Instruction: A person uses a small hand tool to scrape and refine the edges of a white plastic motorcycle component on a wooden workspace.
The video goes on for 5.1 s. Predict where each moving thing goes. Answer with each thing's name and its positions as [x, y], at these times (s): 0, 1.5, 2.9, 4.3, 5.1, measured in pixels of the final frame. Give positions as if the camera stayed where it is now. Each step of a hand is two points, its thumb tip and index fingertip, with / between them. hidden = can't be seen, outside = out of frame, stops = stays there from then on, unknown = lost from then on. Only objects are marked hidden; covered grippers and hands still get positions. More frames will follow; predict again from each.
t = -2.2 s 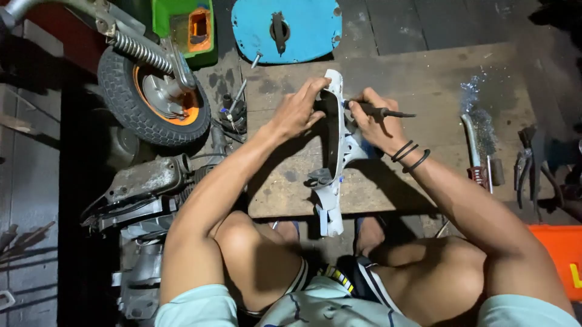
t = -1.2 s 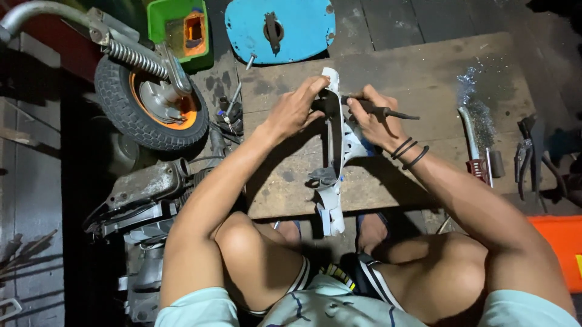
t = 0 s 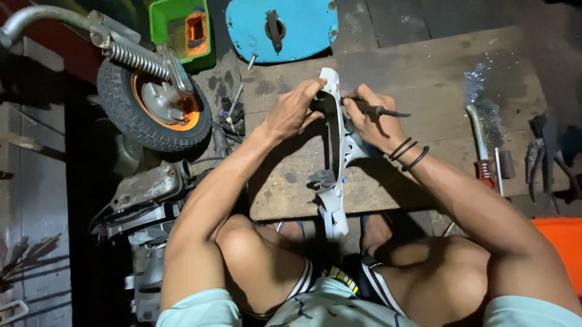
dark hand scraper tool: [376, 110] [374, 111] [382, 98] [371, 116] [370, 116]

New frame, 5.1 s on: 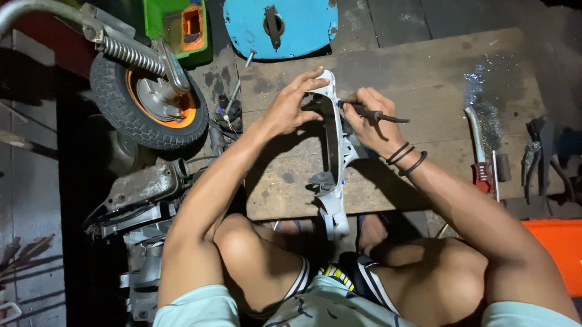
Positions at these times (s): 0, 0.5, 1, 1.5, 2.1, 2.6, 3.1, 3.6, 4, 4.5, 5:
dark hand scraper tool: [375, 115] [380, 116] [374, 108] [375, 106] [375, 107] [376, 100] [374, 100] [375, 104] [375, 102] [370, 106] [384, 103]
right hand: [349, 102]/[349, 104] [353, 99]/[352, 103] [346, 106]/[348, 104] [342, 110]/[347, 105] [346, 105]/[350, 106] [348, 102]/[352, 110] [345, 102]/[352, 113] stops

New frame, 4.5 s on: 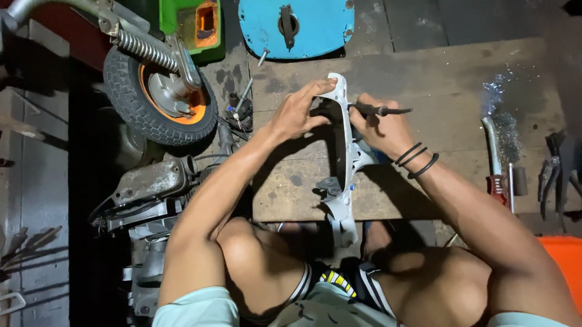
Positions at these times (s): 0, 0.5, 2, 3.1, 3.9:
dark hand scraper tool: [380, 111] [394, 108] [389, 117] [380, 119] [376, 117]

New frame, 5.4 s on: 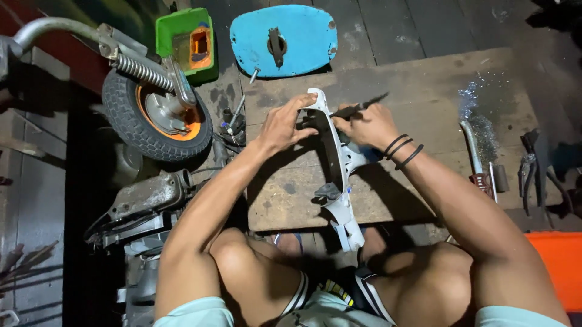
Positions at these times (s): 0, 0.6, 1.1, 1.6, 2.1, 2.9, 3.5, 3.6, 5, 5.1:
white motorcycle handlebar housing: [343, 168] [337, 169] [337, 169] [337, 169] [335, 170] [334, 169] [333, 170] [334, 170] [331, 170] [329, 168]
dark hand scraper tool: [361, 106] [385, 117] [377, 111] [369, 93] [385, 113] [386, 108] [386, 115] [387, 115] [375, 115] [381, 119]
left hand: [315, 130]/[314, 101] [315, 130]/[316, 98] [319, 131]/[320, 98] [321, 131]/[322, 100] [322, 131]/[325, 99] [322, 130]/[324, 99] [323, 129]/[326, 97] [323, 129]/[325, 98] [319, 129]/[320, 95] [317, 127]/[317, 94]
right hand: [335, 119]/[349, 125] [347, 113]/[349, 111] [343, 108]/[344, 113] [341, 107]/[346, 109] [349, 112]/[350, 115] [350, 110]/[349, 113] [352, 110]/[352, 113] [356, 107]/[353, 109] [337, 112]/[341, 108] [343, 112]/[347, 110]

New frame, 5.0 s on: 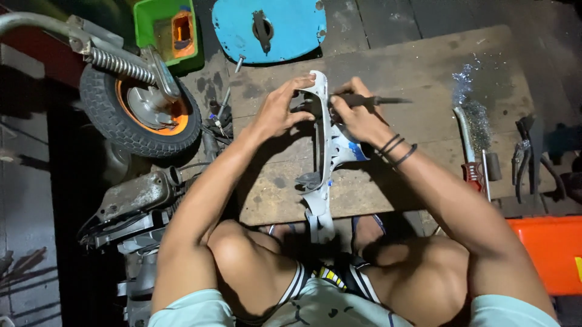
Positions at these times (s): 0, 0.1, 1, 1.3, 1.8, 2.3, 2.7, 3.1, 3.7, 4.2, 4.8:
dark hand scraper tool: [372, 101] [379, 105] [369, 120] [367, 121] [350, 130] [354, 129] [361, 132] [365, 112] [365, 78] [361, 85] [356, 83]
right hand: [333, 99]/[338, 95] [339, 99]/[344, 97] [341, 113]/[341, 111] [341, 114]/[339, 111] [333, 116]/[335, 115] [332, 114]/[337, 117] [332, 116]/[339, 118] [331, 114]/[340, 115] [335, 102]/[349, 117] [332, 105]/[347, 122] [332, 104]/[341, 117]

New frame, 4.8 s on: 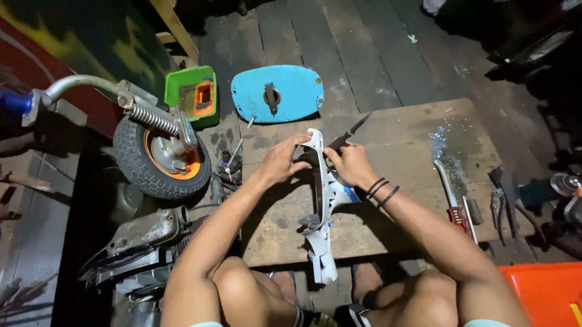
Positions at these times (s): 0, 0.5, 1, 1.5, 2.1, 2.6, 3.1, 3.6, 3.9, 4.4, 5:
white motorcycle handlebar housing: [326, 202] [325, 199] [334, 197] [335, 195] [335, 194] [335, 194] [325, 182] [308, 171] [301, 175] [293, 177] [288, 177]
dark hand scraper tool: [347, 134] [344, 130] [365, 123] [362, 123] [364, 125] [346, 137] [366, 128] [377, 129] [372, 132] [354, 151] [359, 148]
left hand: [309, 166]/[311, 138] [305, 168]/[306, 134] [279, 192]/[271, 188] [323, 225]/[318, 199] [331, 234]/[323, 212] [322, 226]/[328, 204] [311, 184]/[307, 179] [296, 169]/[289, 154] [287, 173]/[277, 168] [277, 177]/[266, 174] [270, 168]/[257, 161]
right hand: [328, 151]/[335, 163] [327, 150]/[337, 159] [338, 147]/[340, 153] [341, 145]/[345, 152] [345, 145]/[350, 151] [345, 151]/[347, 150] [363, 148]/[361, 148] [371, 150]/[365, 147] [371, 151]/[364, 147] [369, 159]/[365, 152] [374, 157]/[370, 155]

